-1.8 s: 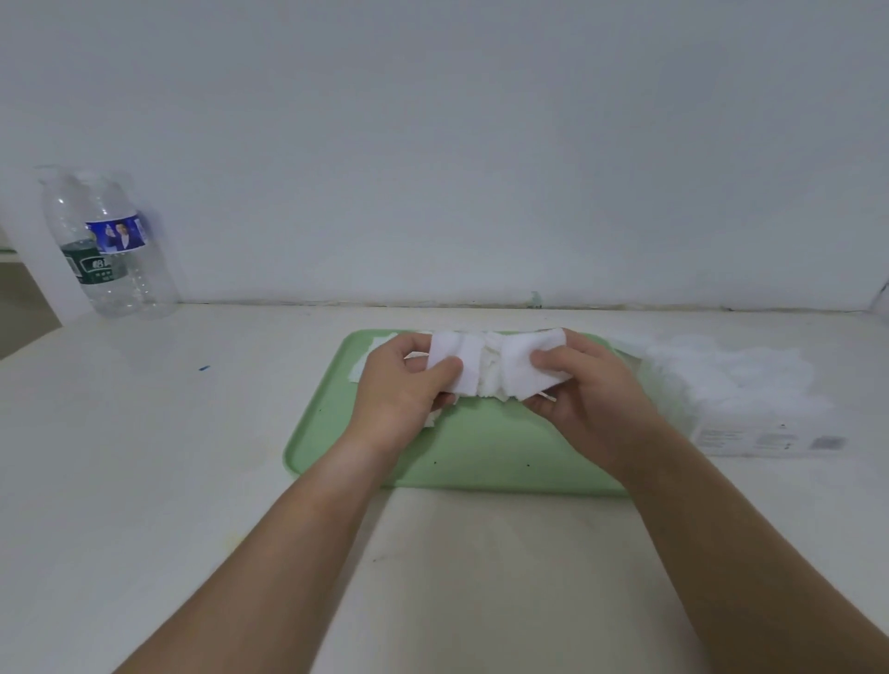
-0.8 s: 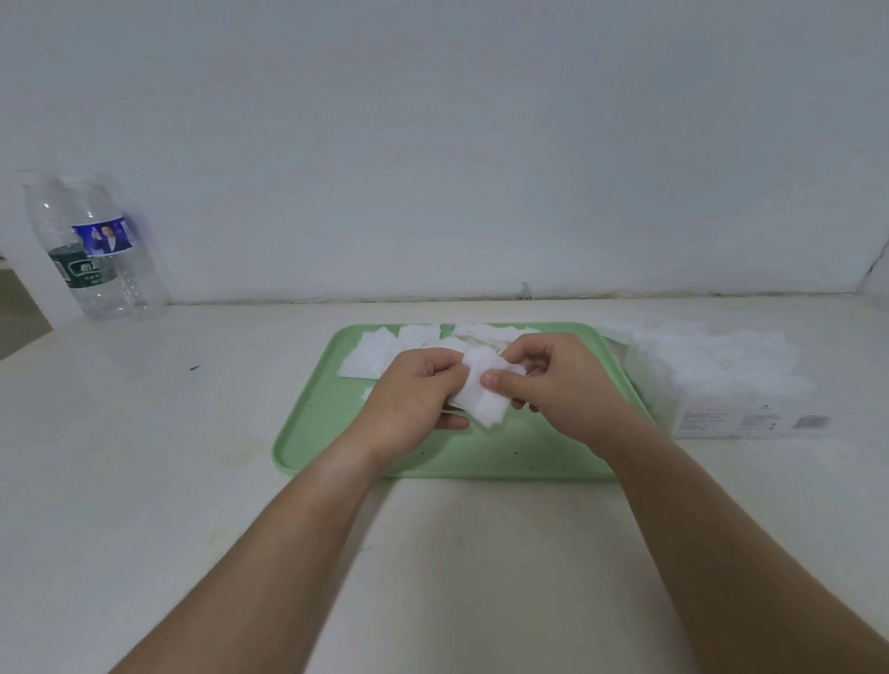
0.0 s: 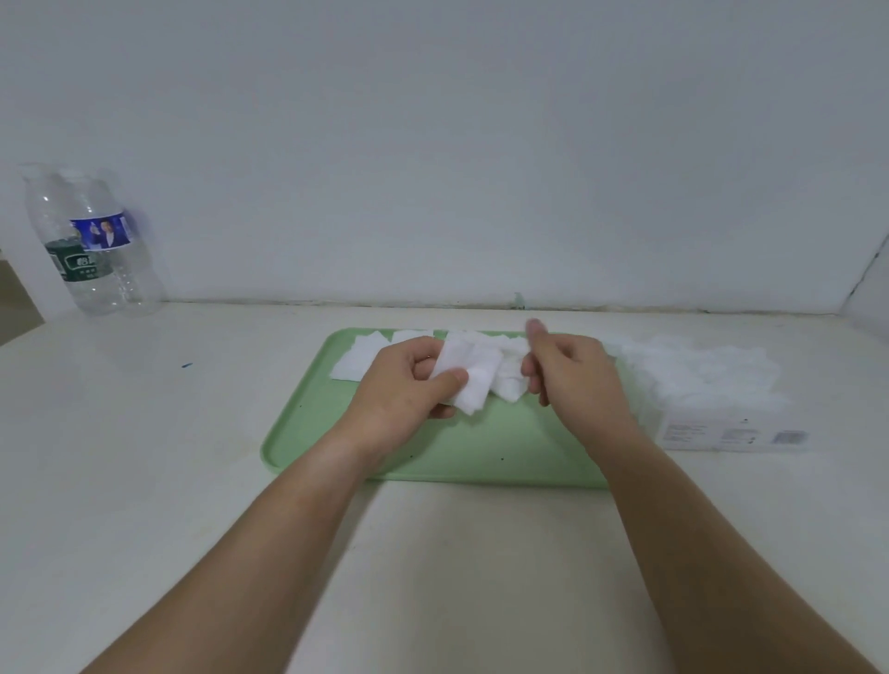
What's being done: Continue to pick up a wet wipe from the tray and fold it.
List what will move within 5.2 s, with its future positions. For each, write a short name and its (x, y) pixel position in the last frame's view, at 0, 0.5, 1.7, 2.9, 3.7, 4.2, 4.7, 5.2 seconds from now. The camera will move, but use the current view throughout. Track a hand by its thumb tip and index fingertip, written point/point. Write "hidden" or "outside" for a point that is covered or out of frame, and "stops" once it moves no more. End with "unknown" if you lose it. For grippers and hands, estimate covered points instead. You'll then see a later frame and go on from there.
white wet wipes: (467, 371) (454, 320) (492, 343) (387, 317) (423, 320) (478, 330) (487, 337) (485, 336)
left hand: (461, 375)/(467, 365) (449, 328)/(457, 320) (493, 348)/(500, 340) (388, 320)/(387, 319) (426, 322)/(429, 316) (466, 330)/(469, 324) (456, 333)/(479, 333) (459, 322)/(474, 335)
right hand: (528, 326)/(528, 376) (522, 351)/(519, 339) (504, 345)/(492, 344) (497, 349)/(489, 331) (514, 324)/(504, 313) (499, 344)/(489, 330) (502, 349)/(501, 340) (502, 348)/(512, 348)

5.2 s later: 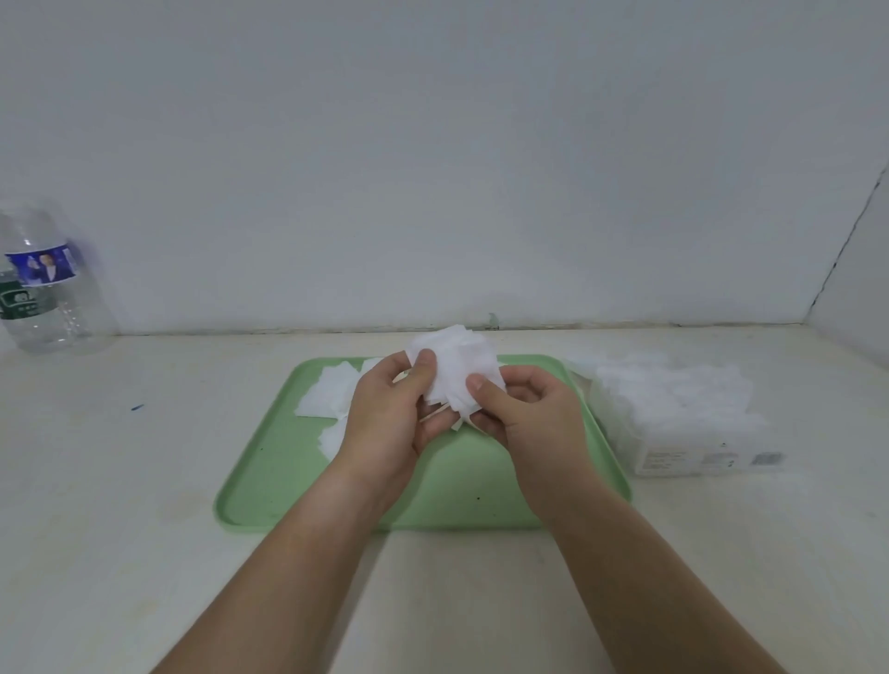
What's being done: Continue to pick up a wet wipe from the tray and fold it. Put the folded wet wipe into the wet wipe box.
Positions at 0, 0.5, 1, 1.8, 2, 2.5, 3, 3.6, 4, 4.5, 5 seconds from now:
white wet wipes: (456, 367) (448, 360) (453, 369) (405, 351) (409, 354) (418, 353) (464, 379) (460, 387) (489, 407) (504, 408) (506, 395)
white wet wipe: hidden hidden hidden (492, 374) (492, 374) (488, 371) (516, 384) (530, 389) (504, 413) hidden hidden
left hand: (427, 354)/(444, 366) (412, 352)/(426, 365) (435, 358)/(449, 366) (404, 347)/(397, 338) (409, 350)/(400, 342) (417, 351)/(411, 342) (466, 377)/(463, 362) (461, 379)/(459, 371) (488, 394)/(495, 394) (483, 393)/(509, 401) (511, 406)/(520, 383)
right hand: (472, 380)/(484, 378) (472, 367)/(475, 366) (461, 379)/(470, 383) (540, 361)/(524, 345) (522, 373)/(495, 359) (492, 351)/(487, 359) (524, 375)/(499, 375) (544, 372)/(540, 379) (504, 390)/(495, 381) (506, 390)/(507, 377) (503, 371)/(534, 334)

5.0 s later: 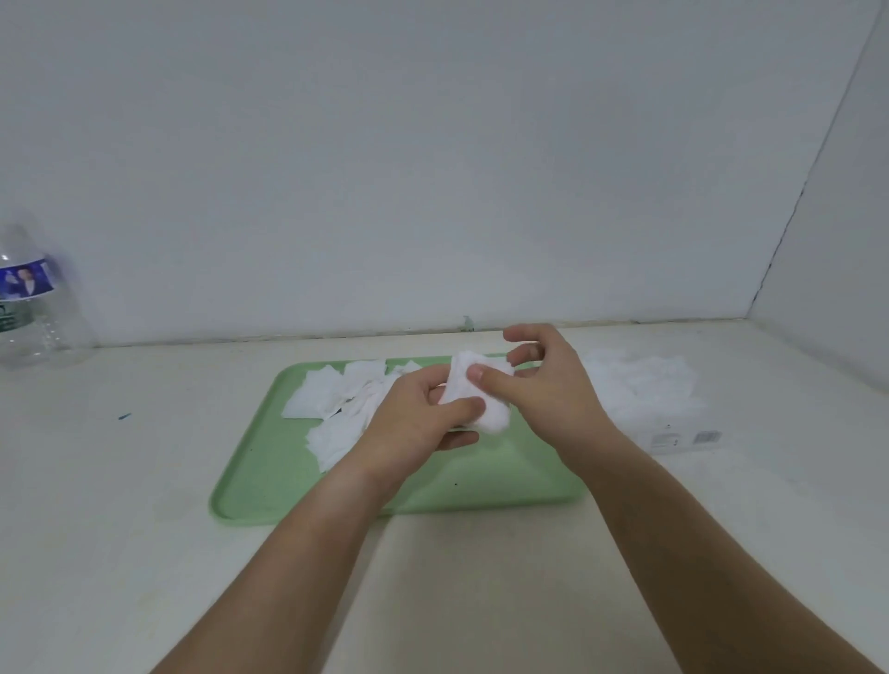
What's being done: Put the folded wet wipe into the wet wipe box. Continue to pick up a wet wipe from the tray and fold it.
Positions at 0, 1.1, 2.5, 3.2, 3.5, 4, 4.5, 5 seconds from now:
white wet wipes: (478, 389) (745, 336) hidden hidden hidden hidden hidden hidden
white wet wipes: hidden (499, 372) (499, 372) (499, 372) (499, 372) (487, 368) (477, 365) (424, 394)
left hand: (482, 399)/(490, 378) (674, 364)/(649, 335) (660, 375)/(662, 375) (663, 350)/(647, 332) (504, 355)/(502, 359) (386, 347)/(396, 352) (393, 347)/(400, 349) (429, 398)/(428, 375)
right hand: (475, 368)/(502, 334) (756, 356)/(757, 336) (704, 397)/(684, 383) (705, 342)/(681, 344) (579, 339)/(562, 344) (490, 379)/(481, 362) (499, 370)/(496, 369) (446, 382)/(432, 379)

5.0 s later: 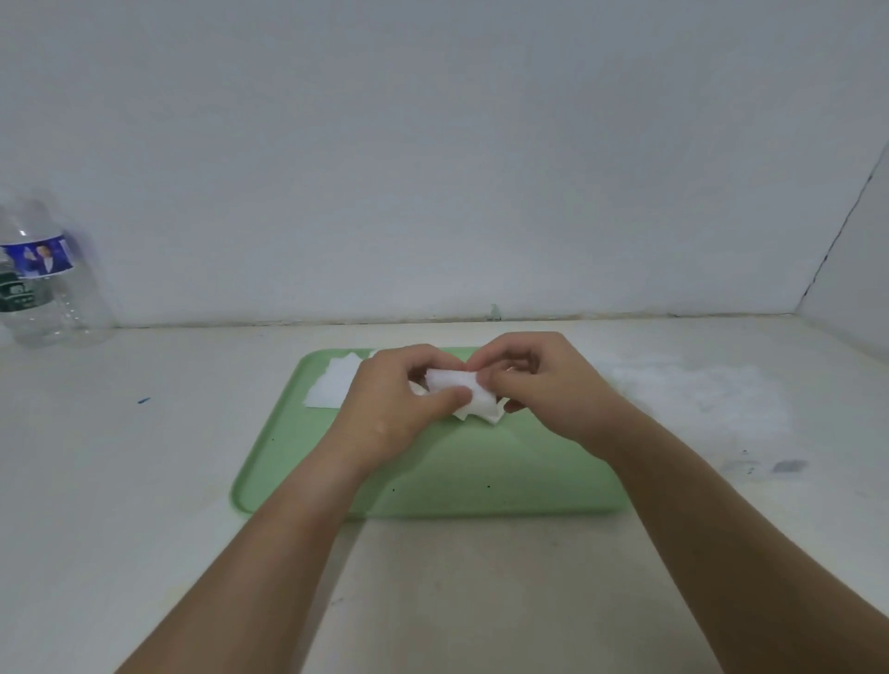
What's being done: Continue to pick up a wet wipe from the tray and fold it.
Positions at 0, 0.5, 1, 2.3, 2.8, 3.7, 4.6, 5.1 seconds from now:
white wet wipes: (460, 389) (414, 361) (413, 360) (495, 395) (495, 390) (428, 351) (444, 368) (492, 385)
white wet wipe: hidden (488, 389) (511, 334) (497, 395) hidden hidden hidden hidden
white wet wipe: hidden hidden (489, 401) (489, 401) (489, 401) (489, 401) (509, 363) (492, 385)
left hand: (465, 393)/(464, 368) (406, 353)/(402, 349) (406, 351)/(406, 350) (473, 392)/(490, 384) (500, 402)/(492, 381) (430, 359)/(423, 345) (450, 371)/(441, 359) (484, 391)/(498, 374)
right hand: (484, 376)/(469, 373) (497, 399)/(486, 373) (525, 340)/(516, 335) (513, 384)/(512, 370) (515, 380)/(532, 357) (508, 379)/(511, 385) (520, 360)/(524, 330) (505, 378)/(515, 355)

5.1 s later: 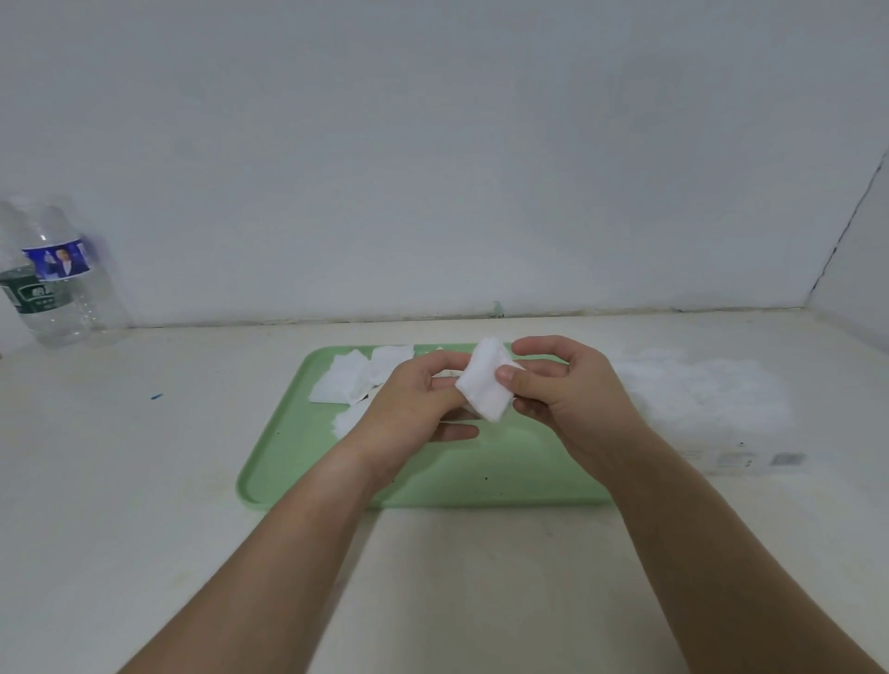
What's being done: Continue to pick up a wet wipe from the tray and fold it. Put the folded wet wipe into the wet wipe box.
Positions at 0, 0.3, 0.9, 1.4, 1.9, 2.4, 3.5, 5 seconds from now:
white wet wipes: (488, 378) (489, 379) (485, 381) (684, 313) (810, 373) hidden hidden hidden
left hand: (480, 384)/(494, 368) (475, 377)/(491, 369) (483, 381)/(487, 365) (629, 355)/(606, 339) (794, 436)/(726, 352) (769, 441)/(715, 344) (762, 441)/(709, 354) (463, 358)/(460, 336)
right hand: (500, 372)/(511, 349) (505, 367)/(516, 347) (504, 371)/(510, 332) (703, 311)/(697, 297) (827, 371)/(810, 353) (806, 399)/(760, 382) (764, 407)/(781, 374) (564, 332)/(541, 331)

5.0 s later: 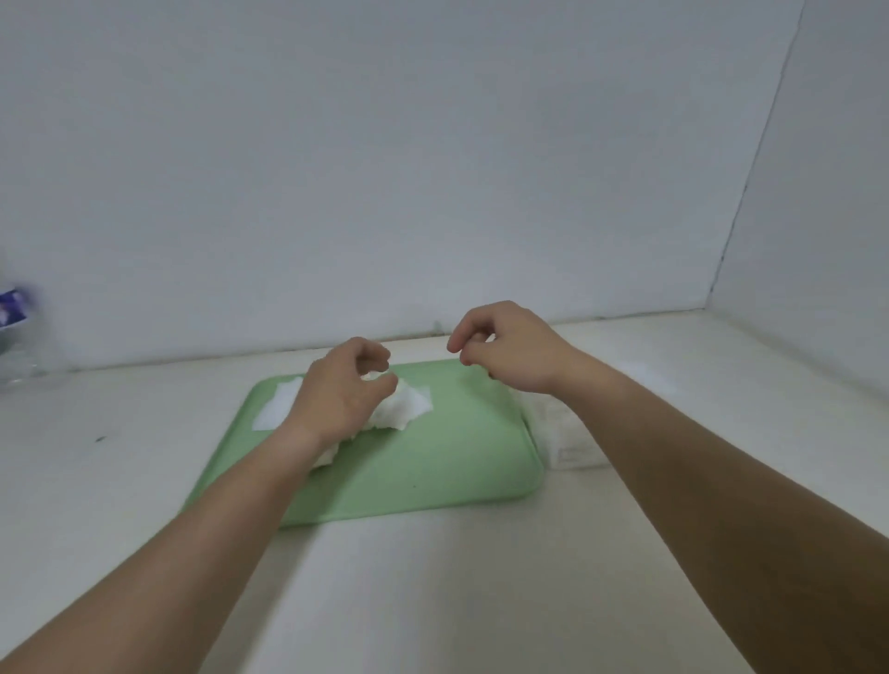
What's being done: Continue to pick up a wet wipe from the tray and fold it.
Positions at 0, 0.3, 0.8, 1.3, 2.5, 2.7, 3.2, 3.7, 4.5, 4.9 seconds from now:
white wet wipes: hidden (385, 395) (367, 393) (374, 353) (368, 375) (364, 382) (357, 383) (354, 384) (359, 386) (374, 373)
left hand: (391, 379)/(388, 359) (324, 387)/(338, 369) (303, 370)/(312, 354) (358, 394)/(329, 343) (329, 370)/(338, 373) (352, 382)/(353, 376) (353, 383)/(353, 375) (359, 388)/(356, 382) (364, 387)/(361, 367) (353, 388)/(350, 376)
right hand: (471, 351)/(450, 352) (425, 379)/(408, 375) (391, 390)/(388, 385) (402, 350)/(389, 353) (409, 368)/(406, 367) (403, 372)/(401, 370) (392, 387)/(394, 378) (380, 393)/(375, 383) (375, 393)/(363, 377) (403, 363)/(394, 355)

